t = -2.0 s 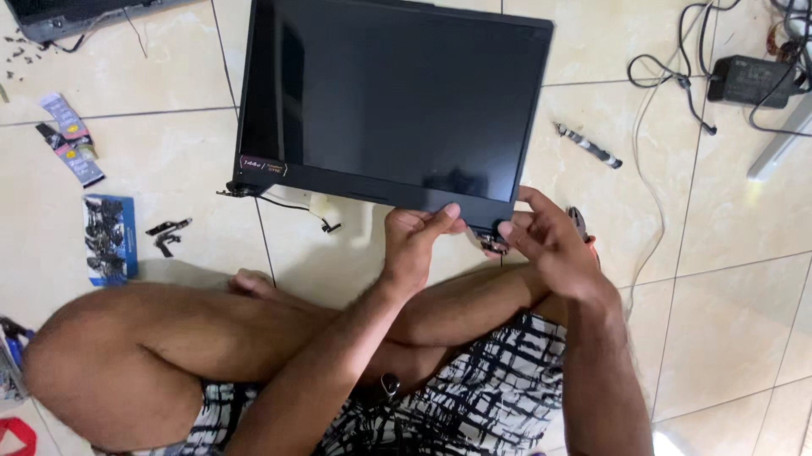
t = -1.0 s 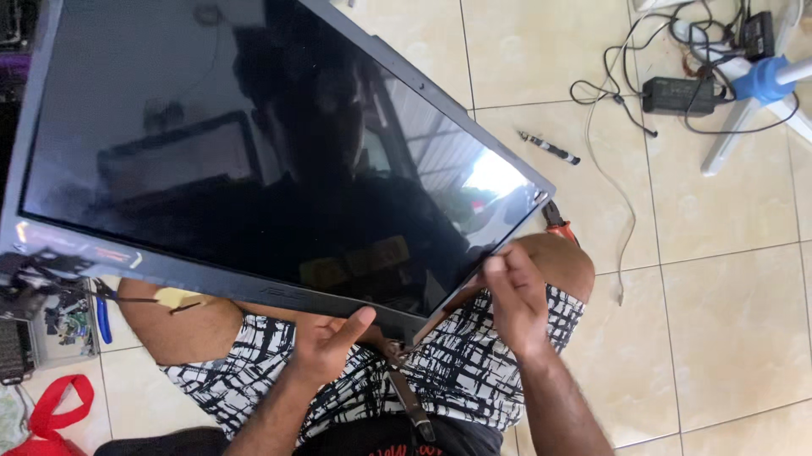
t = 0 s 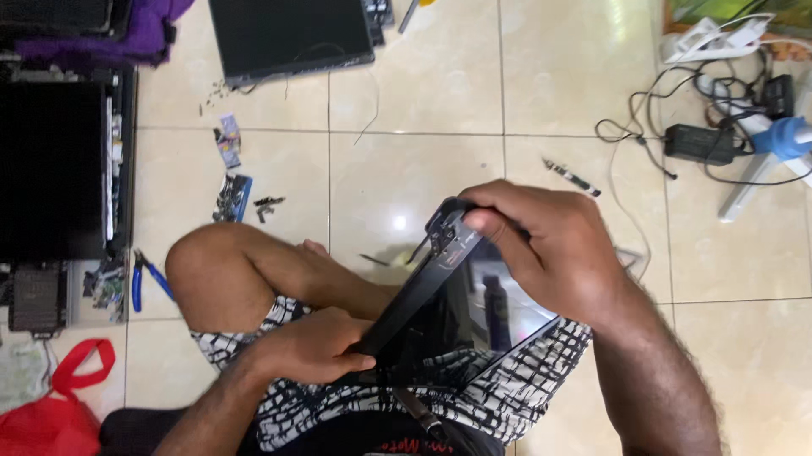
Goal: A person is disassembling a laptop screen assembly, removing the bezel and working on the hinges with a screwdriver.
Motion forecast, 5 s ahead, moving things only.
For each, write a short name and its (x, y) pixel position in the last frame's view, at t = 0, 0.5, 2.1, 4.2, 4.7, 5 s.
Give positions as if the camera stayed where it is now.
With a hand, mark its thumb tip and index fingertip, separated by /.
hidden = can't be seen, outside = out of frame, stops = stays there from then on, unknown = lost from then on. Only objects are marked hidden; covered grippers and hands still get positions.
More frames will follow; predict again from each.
black ASUS laptop screen assembly with hinges: (463, 304) (455, 293) (391, 312) (379, 292) stops
left hand: (373, 364)/(368, 361) (403, 284)/(430, 253) (479, 317)/(496, 298) (472, 309)/(488, 285) (485, 308)/(492, 285) (489, 303)/(491, 282)
right hand: (468, 223)/(460, 204) (444, 237)/(454, 212) unknown

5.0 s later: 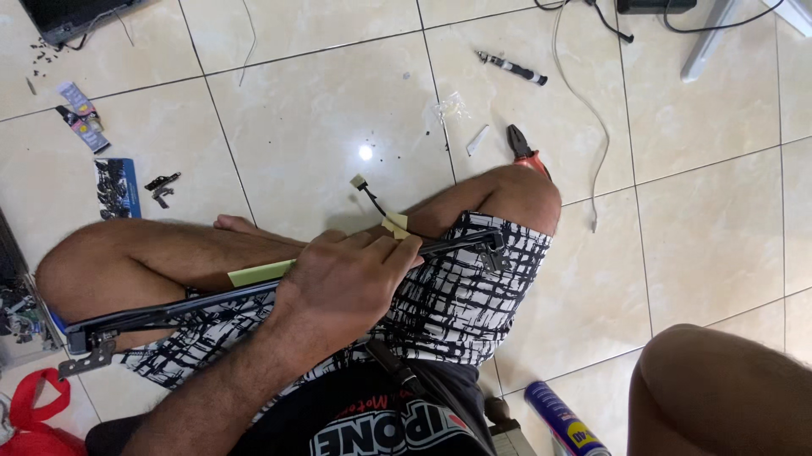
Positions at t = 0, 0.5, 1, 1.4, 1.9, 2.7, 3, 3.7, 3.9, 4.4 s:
black ASUS laptop screen assembly with hinges: (285, 288) (203, 208) (224, 86) (231, 93) (224, 88) (227, 87) (225, 84) (210, 93) (216, 56) (207, 18)
left hand: (412, 265)/(412, 240) (373, 193)/(378, 166) (299, 62)/(304, 61) (313, 71)/(318, 62) (340, 72)/(329, 38) (309, 83)/(330, 66) (340, 85)/(352, 60) (311, 73)/(314, 76) (271, 20)/(278, 29) (150, 56)/(193, 50)

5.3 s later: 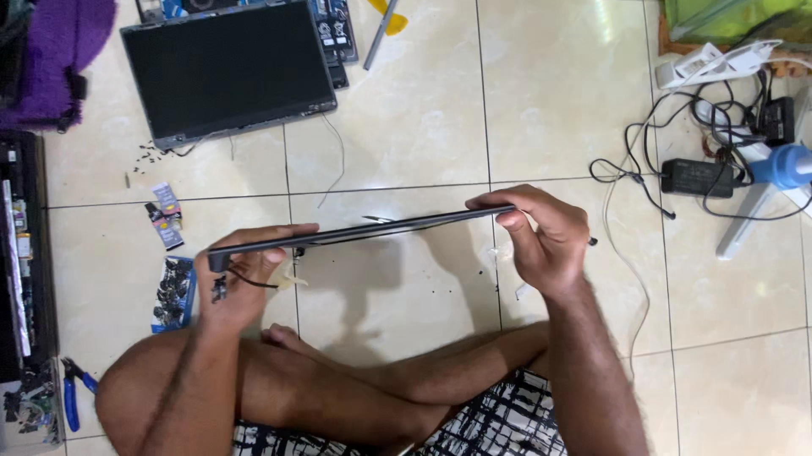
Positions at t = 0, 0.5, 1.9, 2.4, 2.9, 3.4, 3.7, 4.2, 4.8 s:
black ASUS laptop screen assembly with hinges: (368, 231) (361, 222) (350, 182) (308, 192) (235, 201) (235, 200) (247, 197) stops
left hand: (287, 245)/(294, 235) (283, 246)/(288, 237) (352, 291)/(349, 288) (342, 294)/(316, 260) (327, 308)/(298, 272) (368, 328)/(360, 291) (365, 321)/(364, 319) (361, 318)/(365, 316) (366, 329)/(345, 297)
right hand: (496, 212)/(481, 200) (461, 213)/(450, 199) (369, 288)/(374, 292) (411, 292)/(393, 311) (418, 351)/(413, 280) (406, 353)/(389, 333) (383, 340)/(387, 324) (423, 323)/(411, 322) (439, 291)/(461, 318)

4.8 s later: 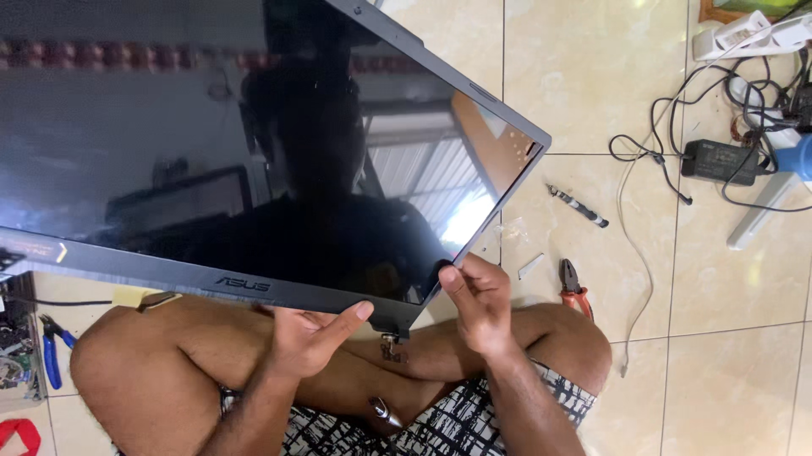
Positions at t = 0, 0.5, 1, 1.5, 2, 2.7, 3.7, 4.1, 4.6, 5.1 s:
black ASUS laptop screen assembly with hinges: (235, 146) (237, 138) (253, 141) (268, 141) (310, 166) (380, 263) (330, 191) (343, 183) (339, 175) (352, 182)
left hand: (365, 303)/(343, 269) (363, 308)/(300, 334) (362, 312)/(343, 283) (345, 325)/(331, 334) (256, 249)/(259, 213) (251, 168)/(265, 206) (254, 193)/(154, 151) (252, 199)/(164, 167) (215, 180)/(188, 177) (229, 187)/(206, 188)
right hand: (445, 269)/(467, 297) (486, 217)/(491, 250) (518, 194)/(516, 229) (501, 171)/(507, 206) (491, 181)/(469, 191) (511, 179)/(486, 172) (363, 242)/(345, 222) (391, 221)/(379, 226) (489, 263)/(544, 263) (477, 252)/(507, 236)

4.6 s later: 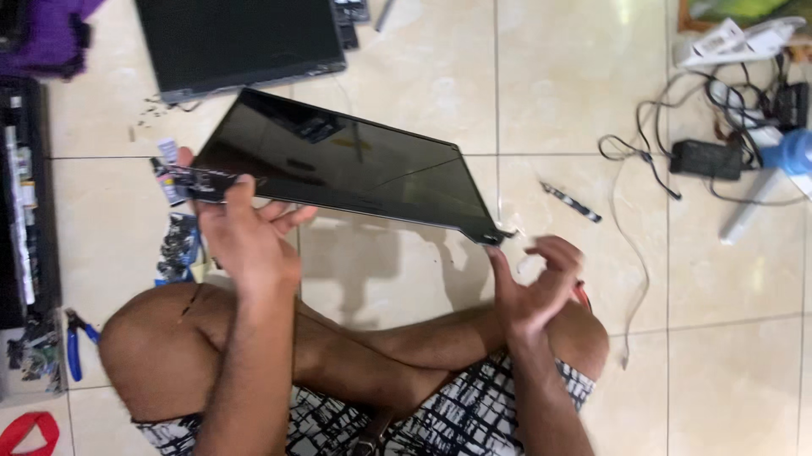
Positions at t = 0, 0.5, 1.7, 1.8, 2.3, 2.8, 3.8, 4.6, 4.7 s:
black ASUS laptop screen assembly with hinges: (349, 167) (354, 175) (355, 186) (349, 183) (358, 181) (368, 181) (380, 185) (372, 192) (372, 193)
left hand: (241, 170)/(216, 169) (251, 179)/(230, 181) (471, 266)/(476, 241) (482, 250)/(486, 236) (475, 245)/(484, 229) (493, 247)/(503, 219) (488, 271)/(496, 229) (474, 263)/(464, 264) (473, 263)/(464, 264)
right hand: (488, 248)/(538, 245) (476, 239)/(503, 224) (480, 257)/(493, 247) (477, 254)/(496, 246) (481, 255)/(496, 247) (485, 242)/(491, 234) (487, 265)/(489, 248) (478, 274)/(477, 255) (480, 278)/(477, 259)

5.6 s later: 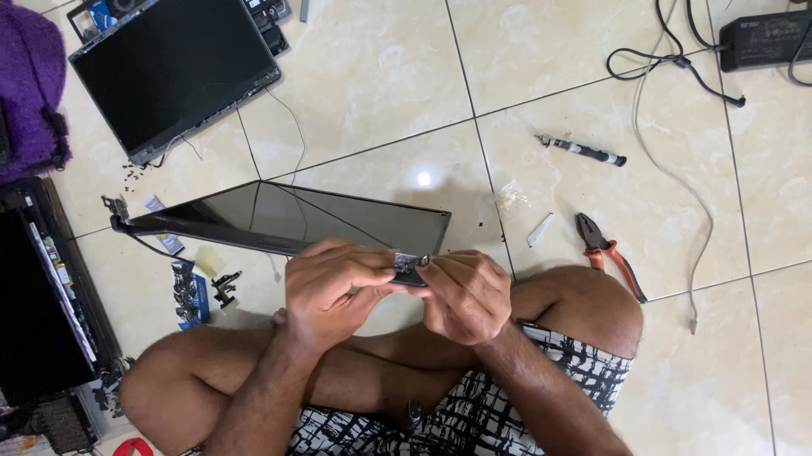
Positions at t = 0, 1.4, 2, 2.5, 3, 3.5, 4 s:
black ASUS laptop screen assembly with hinges: (289, 220) (320, 178) (311, 160) stops
black and silver precision screwdriver: (582, 149) (582, 149) (582, 149) (583, 147) (474, 176) (450, 186) (435, 191)
left hand: (404, 272)/(394, 278) (388, 212)/(386, 219) (405, 232)/(407, 230) (429, 256)/(421, 261) (401, 192)/(403, 198) (405, 190)/(411, 191) (410, 194)/(417, 193)
right hand: (418, 287)/(418, 269) (481, 205)/(474, 176) (564, 174)/(568, 152) (590, 167)/(593, 151) (489, 182)/(484, 168) (463, 185)/(458, 179) (443, 192)/(442, 184)

